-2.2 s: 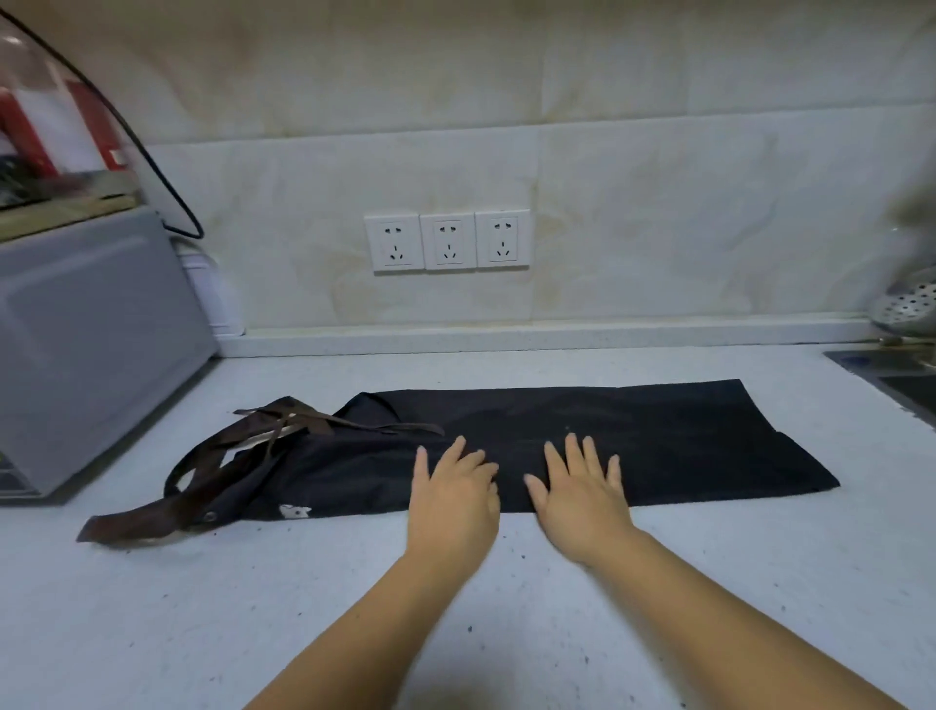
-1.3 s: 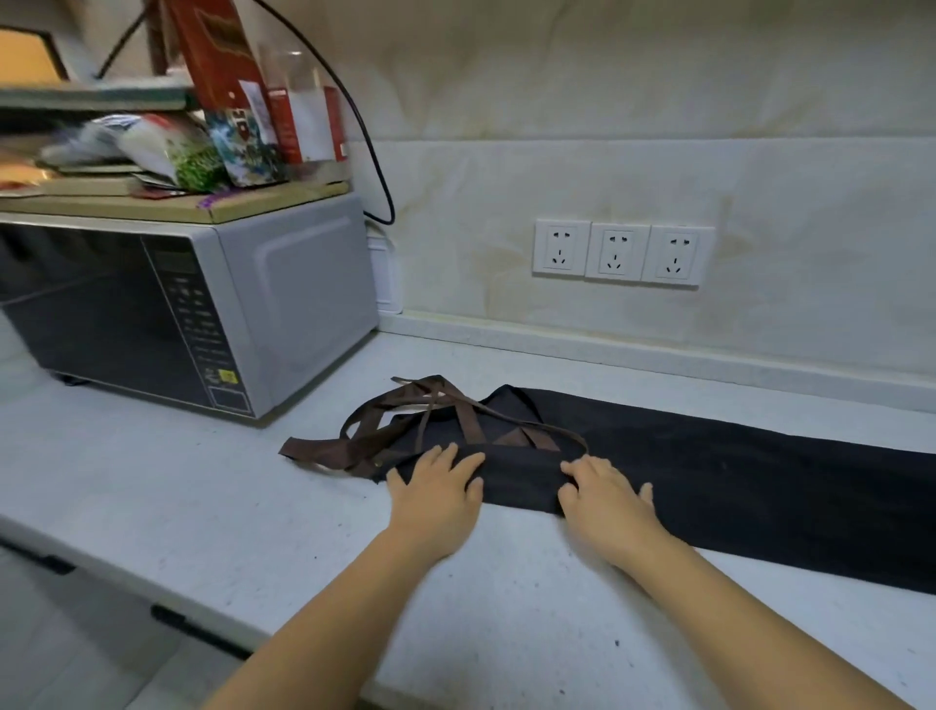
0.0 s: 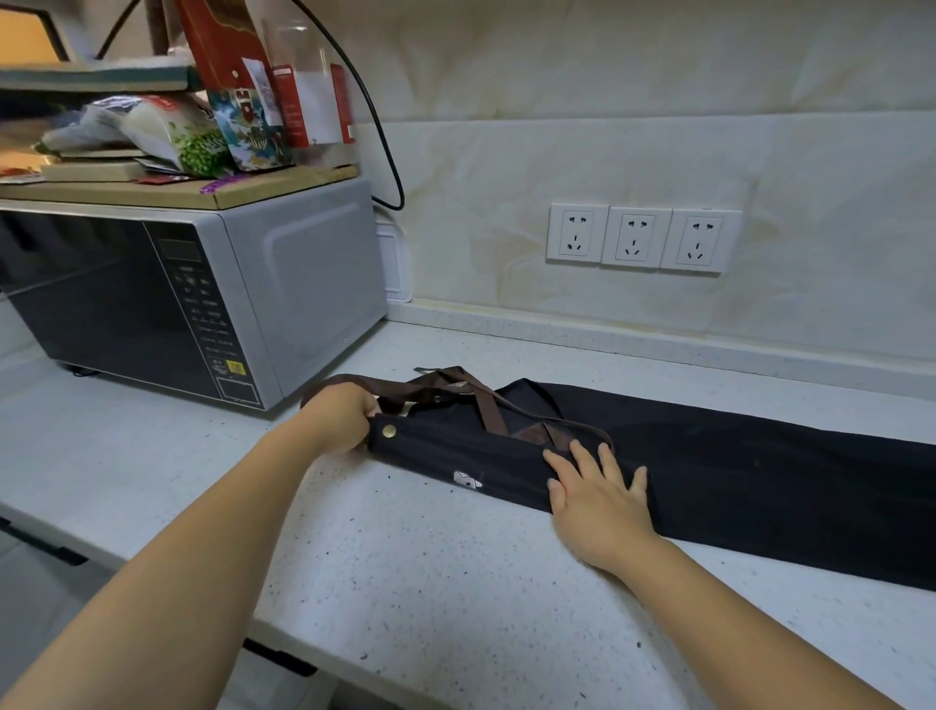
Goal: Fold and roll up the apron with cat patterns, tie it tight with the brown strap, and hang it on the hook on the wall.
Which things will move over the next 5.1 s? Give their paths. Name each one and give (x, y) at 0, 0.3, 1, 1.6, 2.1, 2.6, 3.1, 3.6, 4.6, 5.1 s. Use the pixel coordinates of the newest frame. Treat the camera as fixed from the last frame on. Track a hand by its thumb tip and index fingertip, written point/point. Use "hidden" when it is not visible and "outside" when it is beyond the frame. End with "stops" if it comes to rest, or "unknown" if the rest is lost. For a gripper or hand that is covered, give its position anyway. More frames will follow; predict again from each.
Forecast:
black apron with brown straps: (695, 468) (712, 473) (712, 460) (664, 459) (664, 467) (701, 481) (698, 500) (705, 511) (690, 504) (685, 507)
left hand: (352, 422)/(372, 434) (356, 424)/(369, 426) (625, 492)/(618, 484) (642, 497)/(650, 490) (641, 505)/(625, 452) (645, 500)/(606, 440) (566, 406)/(535, 408) (516, 437)/(501, 426) (455, 401)/(408, 395) (550, 419)/(564, 399)
right hand: (555, 473)/(548, 443) (557, 476)/(549, 447) (567, 437)/(581, 423) (532, 357)/(525, 341) (597, 384)/(584, 360) (668, 421)/(656, 412) (680, 506)/(676, 512) (624, 468)/(627, 442) (626, 476)/(604, 442) (627, 476)/(605, 443)

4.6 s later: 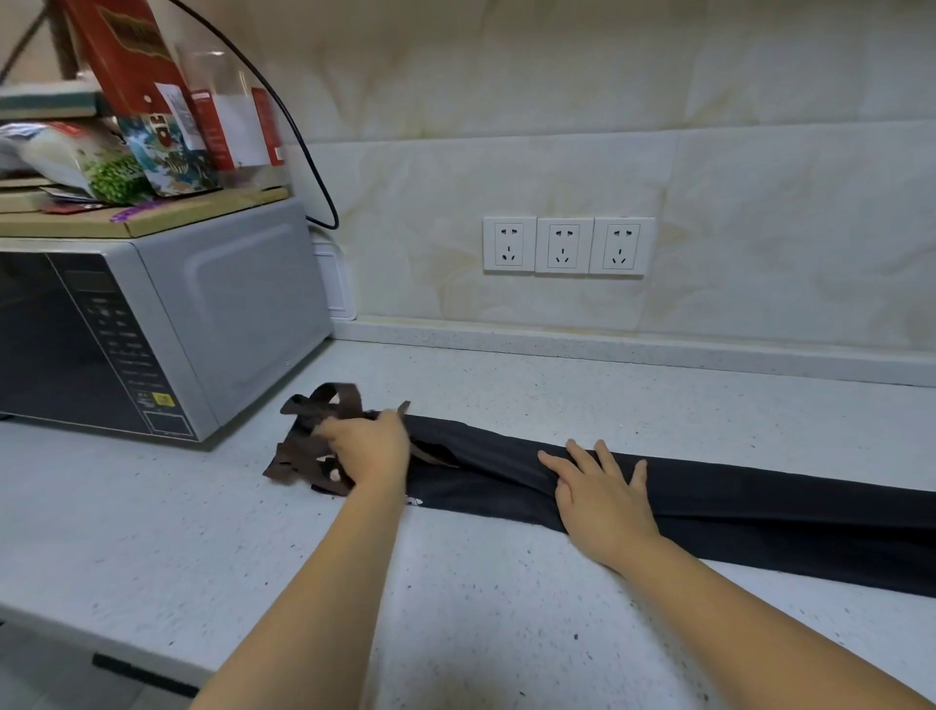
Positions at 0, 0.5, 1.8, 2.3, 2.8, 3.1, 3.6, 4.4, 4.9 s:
black apron with brown straps: (614, 495) (615, 499) (624, 499) (558, 489) (589, 494) (587, 494) (593, 497) stops
left hand: (396, 415)/(349, 414) (486, 426)/(498, 405) (589, 491)/(590, 458) (699, 488)/(664, 501) (879, 543)/(873, 530) (879, 541)/(870, 545) outside outside outside
right hand: (564, 474)/(544, 444) (565, 474)/(545, 444) (661, 482)/(676, 455) (844, 499)/(836, 500) outside outside outside outside outside

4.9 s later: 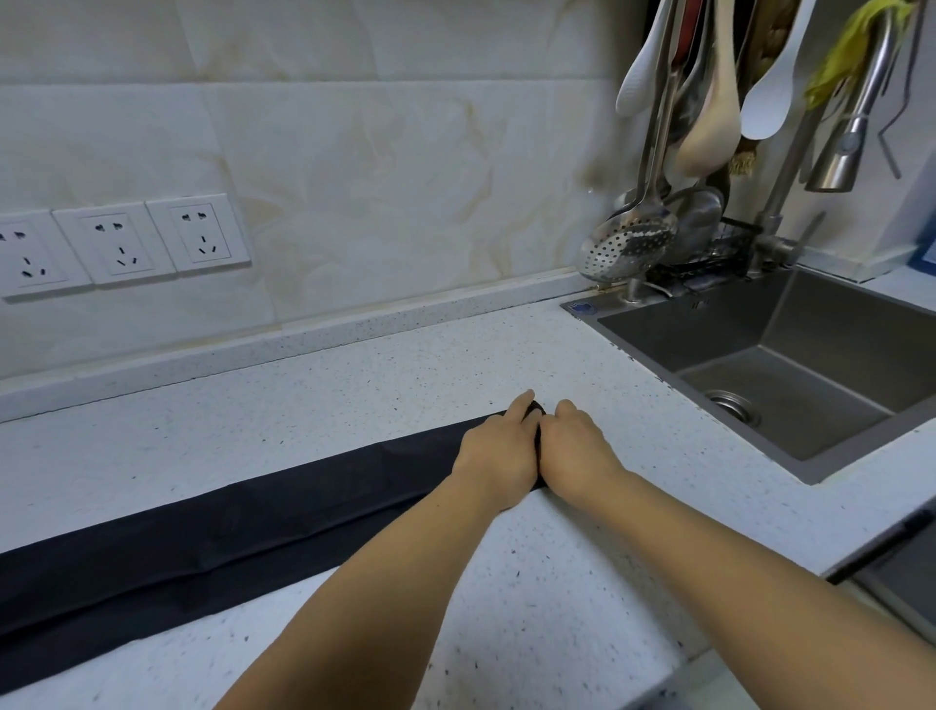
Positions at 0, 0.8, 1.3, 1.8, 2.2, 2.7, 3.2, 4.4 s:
black apron with brown straps: (234, 546) (228, 548) (230, 548) (223, 549) (214, 554) (197, 587) (162, 612) (95, 655)
left hand: (527, 451)/(538, 404) (524, 450)/(529, 417) (509, 448)/(515, 417) (505, 446)/(520, 428) (493, 440)/(503, 412) (480, 459)/(488, 417) (463, 482)/(471, 459) (459, 545)/(458, 518)
right hand: (549, 428)/(541, 433) (540, 422)/(535, 419) (549, 434)/(557, 440) (518, 438)/(515, 437) (516, 430)/(519, 432) (502, 440)/(500, 448) (482, 448)/(483, 452) (459, 504)/(421, 485)

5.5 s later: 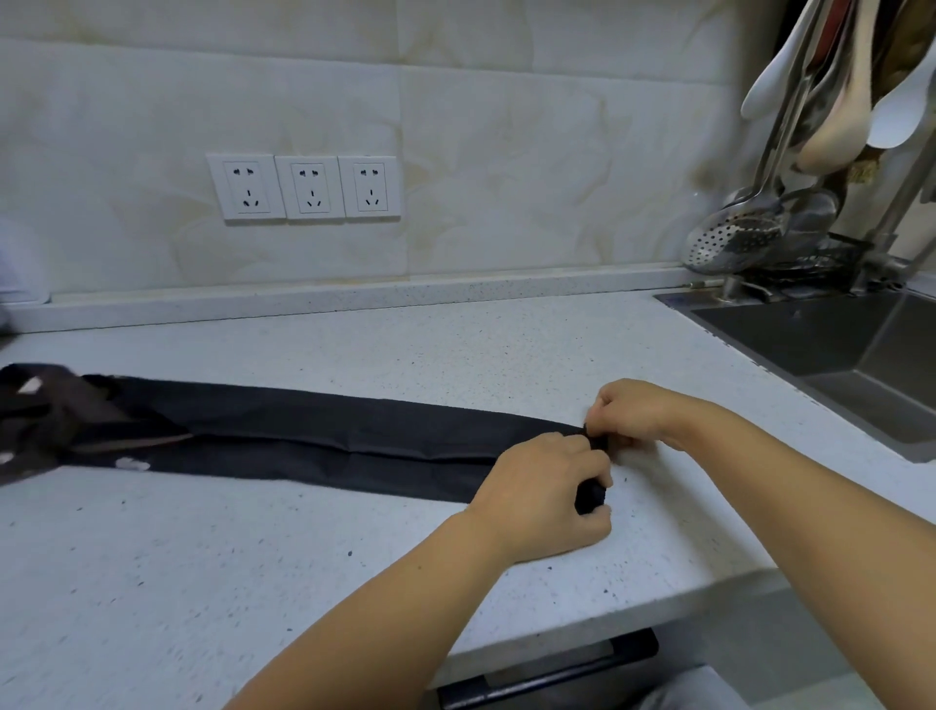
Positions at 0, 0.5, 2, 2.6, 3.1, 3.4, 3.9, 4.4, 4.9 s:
black apron with brown straps: (314, 439) (324, 428) (283, 440) (277, 438) (264, 429) (267, 430) (266, 436) (289, 426) (291, 428)
left hand: (603, 505)/(604, 487) (524, 523)/(502, 518) (438, 535)/(431, 486) (411, 512)/(398, 519) (380, 493)/(378, 508) (391, 502)/(375, 486) (346, 490)/(343, 495) (353, 494)/(338, 502) (352, 444)/(317, 494)
right hand: (595, 435)/(603, 433) (524, 476)/(525, 477) (469, 507)/(459, 503) (450, 500)/(440, 489) (412, 481)/(408, 473) (409, 492)/(406, 492) (386, 504)/(383, 489) (380, 506)/(391, 495) (382, 520)/(396, 506)

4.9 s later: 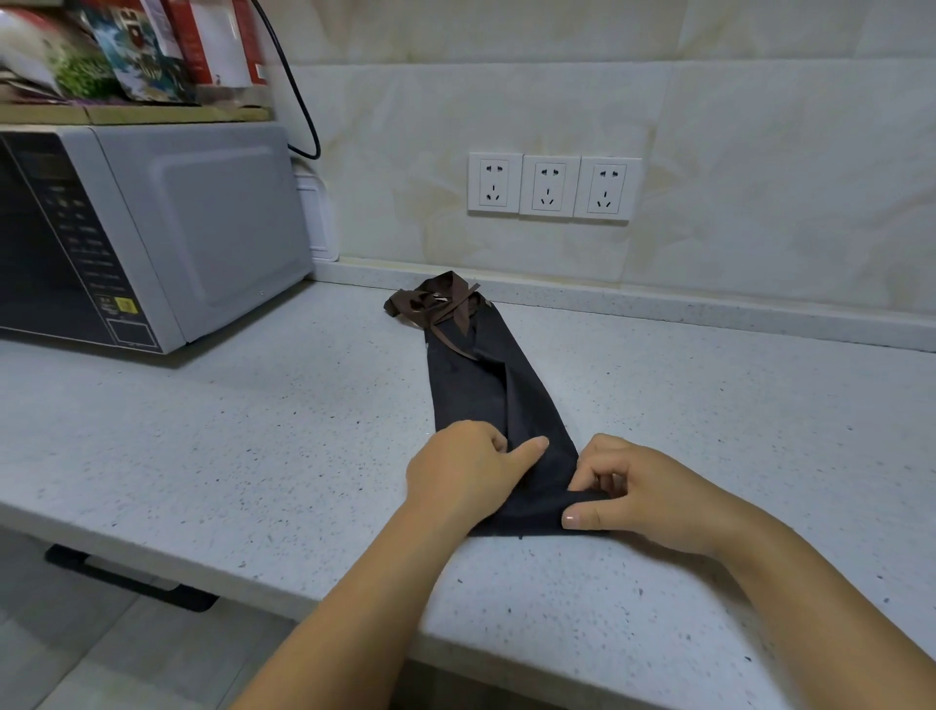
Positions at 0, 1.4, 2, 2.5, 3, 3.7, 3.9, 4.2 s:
black apron with brown straps: (494, 403) (479, 391) (476, 390) (481, 394) (487, 403) (501, 418) (499, 417) (491, 409)
left hand: (543, 434)/(501, 470) (500, 463)/(503, 460) (504, 457)/(487, 452) (501, 443)/(474, 458) (503, 442)/(488, 456) (516, 465)/(499, 466) (515, 460)/(500, 466) (510, 442)/(498, 453)
right hand: (559, 518)/(575, 510) (529, 461)/(552, 473) (517, 466)/(518, 466) (513, 491)/(537, 469) (514, 496)/(525, 458) (509, 394)/(539, 440) (502, 423)/(533, 440) (502, 421)/(505, 446)

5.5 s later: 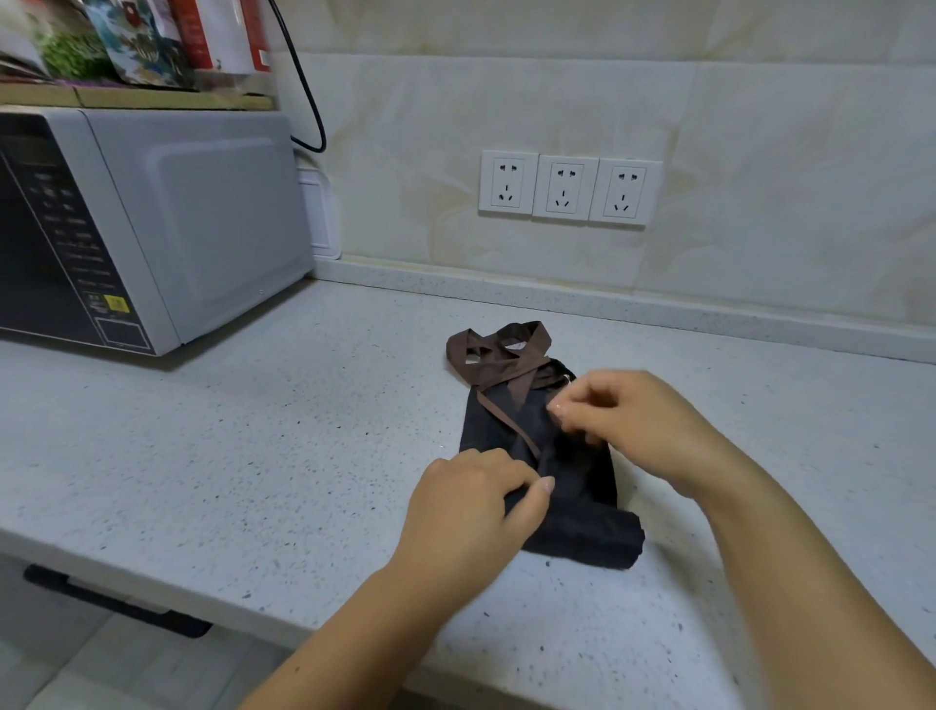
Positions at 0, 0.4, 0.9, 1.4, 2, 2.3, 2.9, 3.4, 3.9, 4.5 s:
black apron with brown straps: (541, 454) (531, 450) (537, 444) (510, 438) (521, 446) (527, 452) (523, 453) (516, 451) (527, 467) (524, 448)
left hand: (551, 473)/(540, 492) (545, 467)/(553, 442) (545, 462)/(541, 472) (551, 464)/(522, 477) (509, 452)/(505, 426) (503, 457)/(500, 397) (501, 456)/(448, 400) (504, 459)/(487, 420) (493, 443)/(495, 457) (440, 464)/(450, 426)
right hand: (549, 422)/(539, 424) (546, 401)/(546, 409) (741, 441)/(793, 417) (529, 396)/(497, 369) (492, 440)/(511, 442) (488, 443)/(502, 449) (475, 445)/(461, 438) (482, 398)/(487, 413) (384, 396)/(372, 398) (542, 514)/(526, 481)

